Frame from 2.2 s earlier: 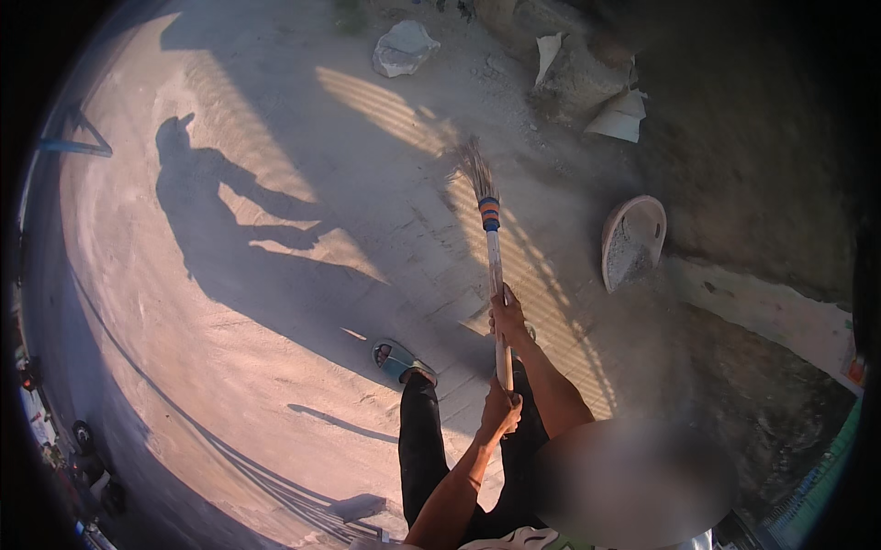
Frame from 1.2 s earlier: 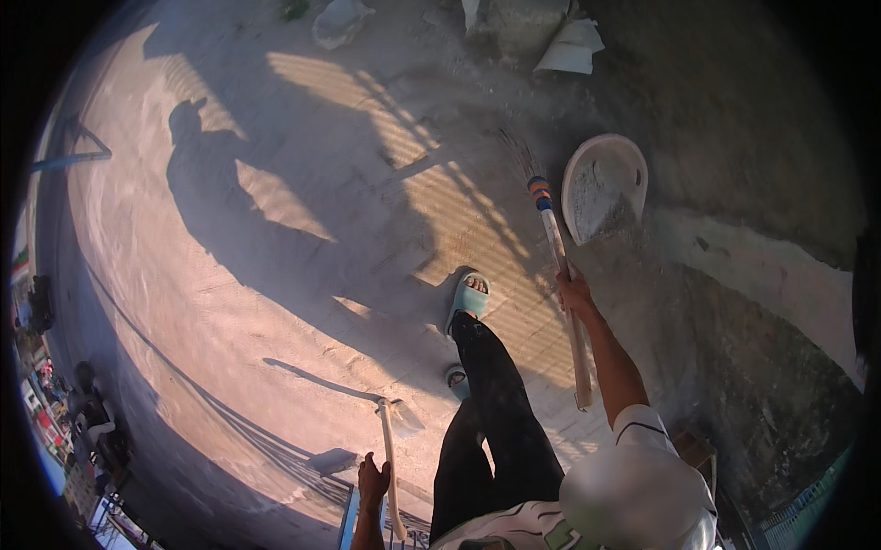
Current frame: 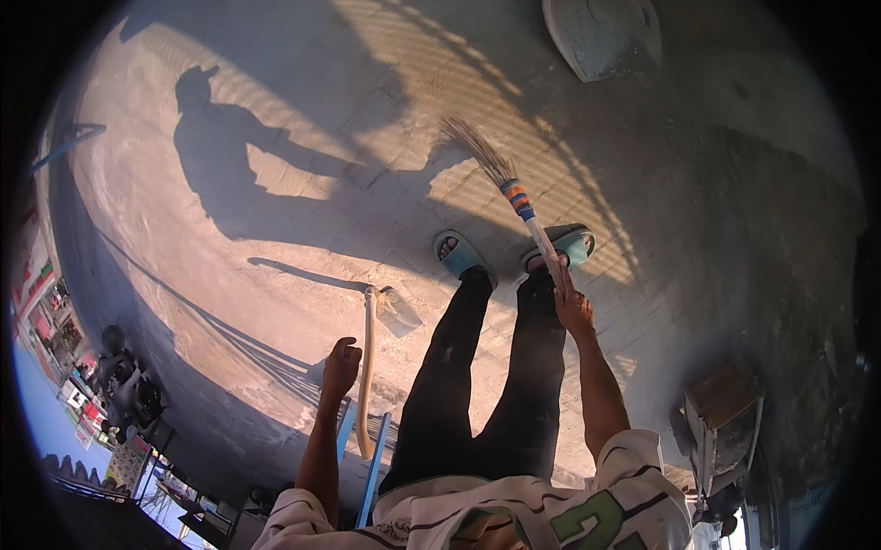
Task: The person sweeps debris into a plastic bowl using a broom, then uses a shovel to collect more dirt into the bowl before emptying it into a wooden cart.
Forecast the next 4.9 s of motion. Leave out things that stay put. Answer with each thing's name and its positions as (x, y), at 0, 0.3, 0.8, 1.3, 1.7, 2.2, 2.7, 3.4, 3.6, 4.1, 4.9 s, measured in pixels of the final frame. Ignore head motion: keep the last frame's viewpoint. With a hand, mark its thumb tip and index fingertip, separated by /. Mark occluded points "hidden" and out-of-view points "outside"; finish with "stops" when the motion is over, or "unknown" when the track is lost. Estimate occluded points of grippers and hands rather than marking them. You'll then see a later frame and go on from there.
stick broom with orange and blue bands: (548, 253) (578, 268) (619, 240) (673, 288) (686, 311) (687, 327) (675, 296) (647, 390) (661, 331) (660, 366) (703, 334)
wooden-handled hoe-like shovel: (368, 357) (368, 357) (362, 357) (354, 334) (390, 204) (496, 74) (538, 77) (661, 135) (697, 199) (714, 241) (712, 245)
left hand: (360, 351)/(355, 341) (390, 353)/(384, 342) (369, 435)/(349, 429) (344, 399)/(338, 397) (348, 289)/(347, 280) (443, 82)/(447, 55) (532, 74)/(524, 70) (677, 131)/(682, 134) (727, 219)/(724, 198) (742, 262)/(738, 249) (739, 269)/(733, 261)
right hand: (556, 291)/(564, 267) (576, 316)/(590, 292) (613, 281)/(626, 264) (667, 325)/(679, 310) (674, 345)/(687, 330) (673, 363)/(687, 351) (676, 298)/(667, 298) (651, 383)/(648, 380) (670, 328)/(660, 332) (668, 363)/(657, 369) (705, 336)/(700, 339)

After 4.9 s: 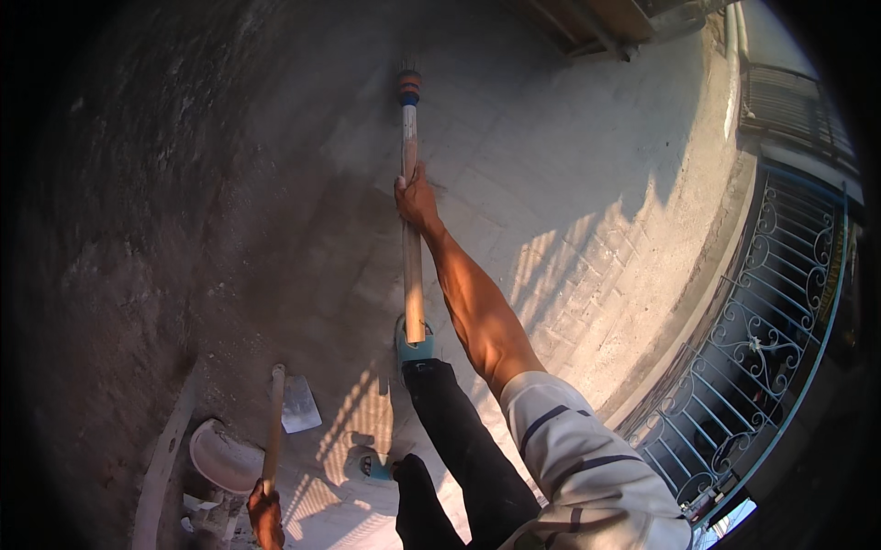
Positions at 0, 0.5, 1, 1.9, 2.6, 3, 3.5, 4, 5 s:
stick broom with orange and blue bands: (410, 154) (389, 253) (416, 251) (385, 297) stops
wooden-handled hoe-like shovel: (274, 426) (267, 440) (268, 462) (298, 412) (252, 488) (256, 440) (217, 272) (178, 307) (197, 462)
pink plastic scoop bowl: (229, 458) (229, 458) (229, 458) (246, 436) (256, 446) (236, 467) stops
left hand: (275, 495)/(274, 486) (276, 502)/(272, 489) (297, 507)/(277, 496) (256, 481)/(254, 479) (287, 482)/(285, 479) (253, 507)/(265, 494) (211, 354)/(199, 327) (165, 390)/(159, 367) (210, 516)/(200, 502)
right hand: (404, 180)/(421, 167) (383, 301)/(394, 282) (393, 315)/(407, 294) (260, 388)/(267, 387) (238, 481)/(242, 480) (240, 428)/(247, 424) (228, 205)/(236, 203) (190, 256)/(198, 255) (193, 433)/(197, 430)

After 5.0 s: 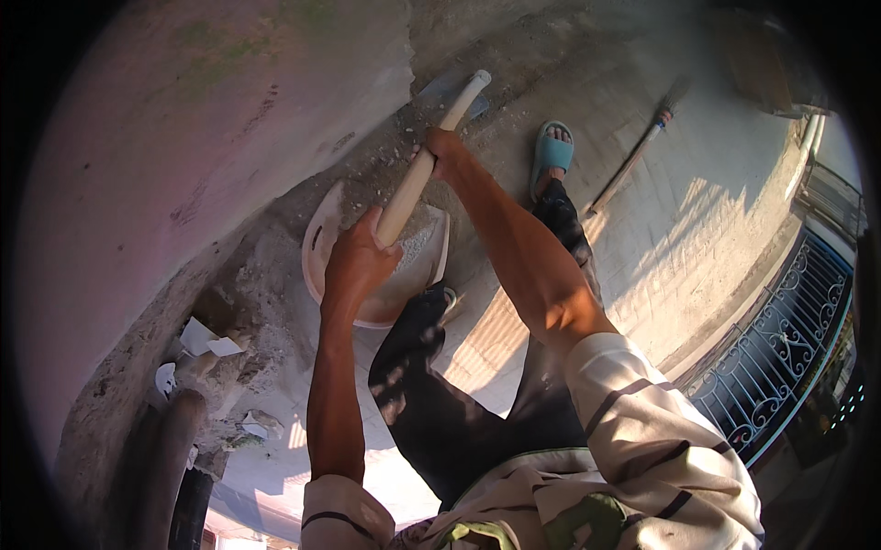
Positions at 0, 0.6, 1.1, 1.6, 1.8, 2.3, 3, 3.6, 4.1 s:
wooden-handled hoe-like shovel: (429, 155) (490, 229) (490, 218) (425, 265) (391, 304) (465, 294) (380, 368) (453, 191) (378, 197)
pink plastic scoop bowl: (379, 258) (379, 258) (373, 256) (342, 267) (342, 274) (335, 273) (337, 281) (300, 292) (287, 303)
left hand: (393, 251)/(382, 220) (432, 380)/(424, 357) (352, 310)/(337, 312) (307, 314)/(305, 310) (302, 318)/(302, 314) (294, 322)/(295, 319) (301, 328)/(304, 326) (273, 346)/(270, 340) (308, 285)/(291, 259)
right hand: (421, 132)/(419, 138) (485, 199)/(481, 210) (513, 166)/(505, 172) (440, 218)/(434, 225) (388, 268)/(387, 274) (472, 252)/(467, 261) (376, 346)/(378, 351) (440, 143)/(445, 148) (407, 136)/(413, 139)

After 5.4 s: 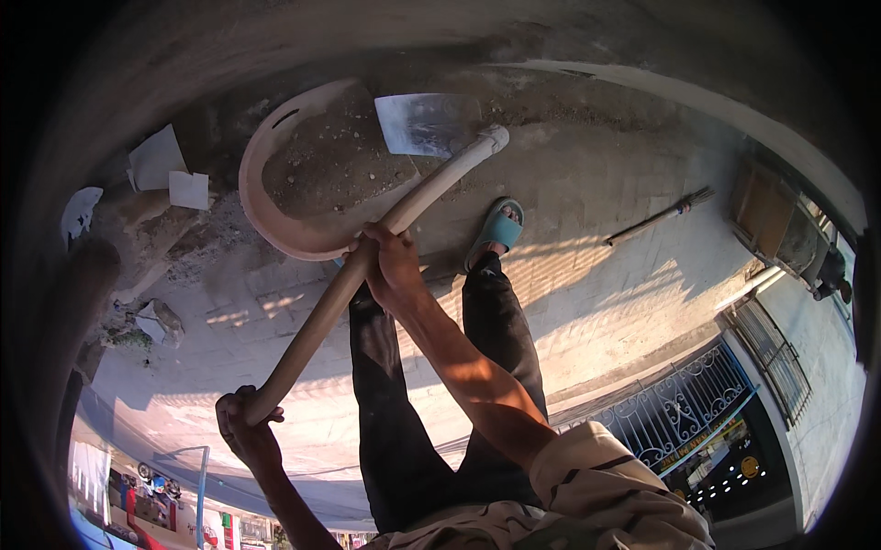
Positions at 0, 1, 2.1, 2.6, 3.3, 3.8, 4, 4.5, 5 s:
wooden-handled hoe-like shovel: (374, 242) (581, 145) (374, 245) (454, 171) (373, 89) (281, 293) (345, 209) (273, 125) (281, 158)
pink plastic scoop bowl: (324, 172) (302, 190) (301, 213) (276, 221) stops
left hand: (237, 404)/(242, 390) (257, 247)/(256, 243) (267, 281)/(265, 276) (375, 301)/(324, 213) (375, 142)/(332, 98) (252, 447)/(251, 435) (264, 289)/(257, 275) (174, 180)/(177, 171) (232, 205)/(220, 197)
right hand: (370, 221)/(373, 222) (575, 122)/(566, 123) (349, 204)/(350, 213) (436, 126)/(435, 134) (397, 73)/(400, 77) (291, 254)/(295, 259) (391, 151)/(391, 155) (313, 89)/(305, 87) (313, 115)/(316, 118)

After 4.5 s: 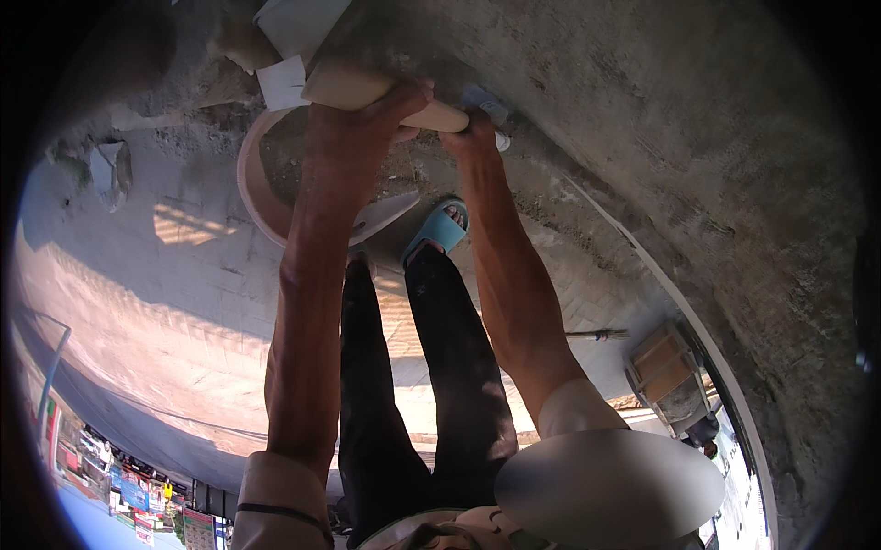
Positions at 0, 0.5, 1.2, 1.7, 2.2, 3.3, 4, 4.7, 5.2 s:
wooden-handled hoe-like shovel: (440, 117) (444, 161) (369, 292) (463, 259) (481, 248) (453, 264) (483, 304) (531, 263) (531, 263)
pink plastic scoop bowl: (310, 168) (310, 168) (310, 168) (310, 168) (310, 168) (310, 168) (310, 168) (310, 167) (291, 176)
left hand: (411, 105)/(401, 89) (465, 201)/(450, 177) (281, 415)/(270, 395) (438, 325)/(432, 310) (472, 307)/(461, 291) (460, 276)/(455, 273) (332, 384)/(335, 343) (248, 129)/(234, 131) (215, 160)/(217, 149)
right hand: (452, 99)/(446, 90) (453, 128)/(454, 134) (382, 246)/(382, 256) (476, 213)/(480, 221) (472, 195)/(476, 202) (479, 232)/(475, 221) (484, 261)/(482, 265) (459, 246)/(454, 242) (342, 238)/(346, 232)

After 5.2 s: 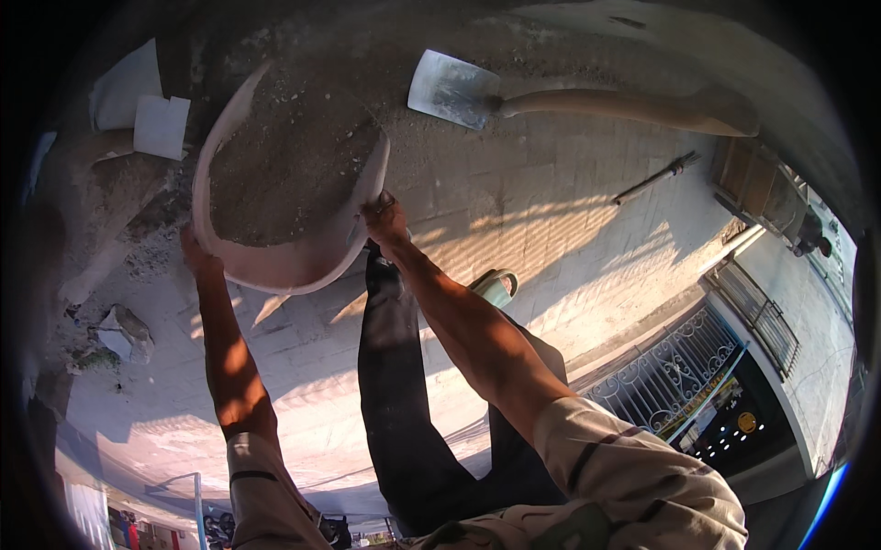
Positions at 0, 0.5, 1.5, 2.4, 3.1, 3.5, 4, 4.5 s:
pink plastic scoop bowl: (289, 181) (533, 288) (771, 307) (804, 228) (812, 237) (812, 238) (821, 244) (827, 253)
left hand: (213, 219)/(213, 211) (353, 362)/(355, 325) (810, 268)/(803, 272) (827, 210)/(824, 209) (836, 229)/(834, 227) (836, 237)/(834, 235) (843, 249)/(842, 249) (847, 260)/(845, 255)
right hand: (378, 204)/(380, 196) (608, 354)/(605, 338) (768, 365)/(763, 357) (800, 266)/(797, 263) (805, 263)/(805, 260) (803, 261)/(801, 256) (813, 267)/(811, 263) (816, 279)/(815, 274)

